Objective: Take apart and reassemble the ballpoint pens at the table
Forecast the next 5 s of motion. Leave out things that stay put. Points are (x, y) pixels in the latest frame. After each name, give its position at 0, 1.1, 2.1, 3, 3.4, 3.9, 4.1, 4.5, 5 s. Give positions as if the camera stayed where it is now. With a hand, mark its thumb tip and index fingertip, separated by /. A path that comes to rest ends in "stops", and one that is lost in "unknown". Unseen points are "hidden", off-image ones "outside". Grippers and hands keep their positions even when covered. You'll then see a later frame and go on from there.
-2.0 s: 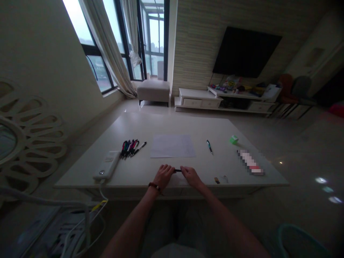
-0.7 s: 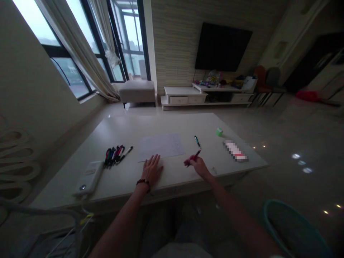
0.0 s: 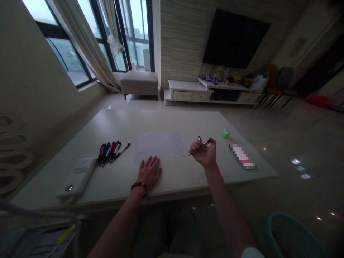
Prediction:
red ballpoint pen with black grip: (201, 148) (186, 149) (191, 145) (197, 143) stops
black and white ballpoint pen (barrel): (122, 151) (122, 151) (122, 151) (122, 151) (124, 149) (126, 147) (144, 160) (159, 171) (166, 173)
left hand: (160, 169)/(160, 159) (161, 169)/(161, 159) (161, 169)/(161, 159) (159, 170)/(160, 160) (129, 156)/(127, 152) (128, 153)/(128, 155) (146, 161)/(147, 163) (158, 173)/(156, 172) (163, 177)/(167, 176)
right hand: (209, 138)/(204, 148) (178, 148)/(176, 150) (186, 146)/(189, 139) (201, 147)/(203, 144) (201, 160)/(202, 157) (200, 159)/(200, 158) (191, 161)/(190, 167) (170, 168)/(174, 176) (172, 167)/(173, 179)

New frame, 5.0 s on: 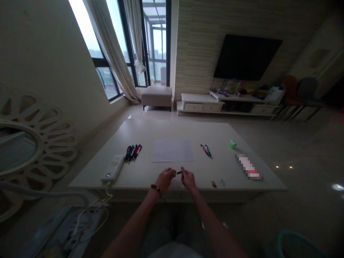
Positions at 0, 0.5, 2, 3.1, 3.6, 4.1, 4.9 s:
left hand: (174, 175)/(177, 174) (174, 173)/(177, 175) (182, 173)/(179, 178) (180, 168)/(179, 173) (174, 171)/(176, 171) stops
right hand: (182, 167)/(182, 177) (181, 166)/(183, 177) (180, 167)/(181, 177) (182, 164)/(183, 172) (180, 166)/(180, 172) (180, 167)/(180, 170) (179, 166)/(181, 168)

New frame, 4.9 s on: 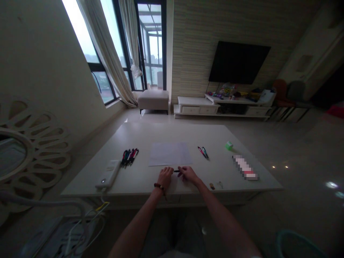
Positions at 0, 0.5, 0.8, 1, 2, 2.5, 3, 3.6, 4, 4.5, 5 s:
black and white ballpoint pen (barrel): (174, 171) (168, 170) (169, 171) (167, 170) (163, 170) (163, 169) (167, 172) (169, 174) stops
left hand: (170, 174)/(173, 173) (166, 175)/(172, 169) (172, 174)/(174, 170) (169, 173)/(171, 173) (165, 171)/(167, 172) (164, 171)/(167, 172) (168, 174)/(172, 172) (174, 176)/(177, 175) (169, 176)/(170, 170) (152, 176)/(152, 174) (151, 176)/(152, 175)
right hand: (177, 169)/(179, 171) (184, 167)/(185, 168) (180, 168)/(181, 169) (181, 168)/(182, 168) (177, 169)/(177, 167) (181, 169)/(181, 168) (180, 176)/(179, 173) (184, 172)/(182, 169) (190, 174)/(189, 173) (217, 191)/(214, 183) (236, 171)/(242, 166)

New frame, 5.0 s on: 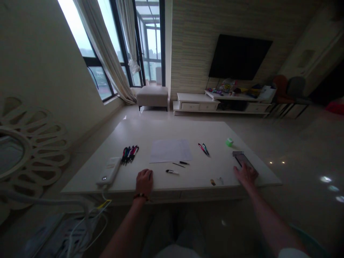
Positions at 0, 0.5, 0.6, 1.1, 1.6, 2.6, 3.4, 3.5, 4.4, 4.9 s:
black and white ballpoint pen (barrel): (173, 172) (173, 172) (172, 172) (162, 165) (163, 167) (168, 168) stops
left hand: (152, 173)/(153, 172) (167, 174)/(167, 167) (174, 176)/(175, 169) (164, 168)/(167, 165) (166, 167)/(168, 165) (169, 170)/(172, 168) (171, 171)/(171, 171) stops
right hand: (236, 167)/(242, 161) (204, 164)/(203, 162) (190, 165)/(189, 163) (182, 165)/(182, 165) (181, 168)/(179, 168) (175, 167)/(176, 163) (182, 167)/(181, 166) (182, 167)/(180, 166) (182, 167)/(182, 162) (187, 165)/(186, 165)

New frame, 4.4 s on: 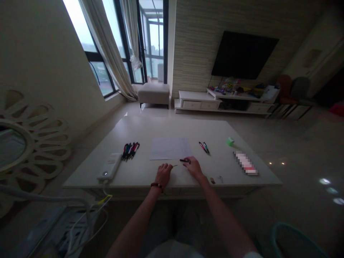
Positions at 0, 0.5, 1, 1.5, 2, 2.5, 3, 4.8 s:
black pen grip section: (184, 161) (186, 162) (180, 165) (181, 164) (176, 169) hidden hidden hidden
right hand: (182, 165)/(182, 160) (188, 163)/(186, 163) (183, 165)/(182, 165) (183, 165)/(182, 164) (176, 165)/(178, 169) (179, 165)/(180, 174) (180, 165)/(181, 173) unknown

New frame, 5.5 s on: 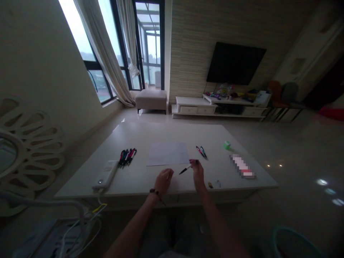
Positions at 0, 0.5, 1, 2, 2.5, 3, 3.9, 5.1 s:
black and white ballpoint pen (barrel): (189, 167) (194, 157) (193, 153) (183, 138) (183, 138) (183, 138) (197, 148) (202, 149)
left hand: (173, 172)/(175, 172) (164, 172)/(163, 164) stops
right hand: (192, 161)/(190, 163) (201, 148)/(200, 156) (202, 143)/(198, 150) (179, 139)/(177, 140) unknown

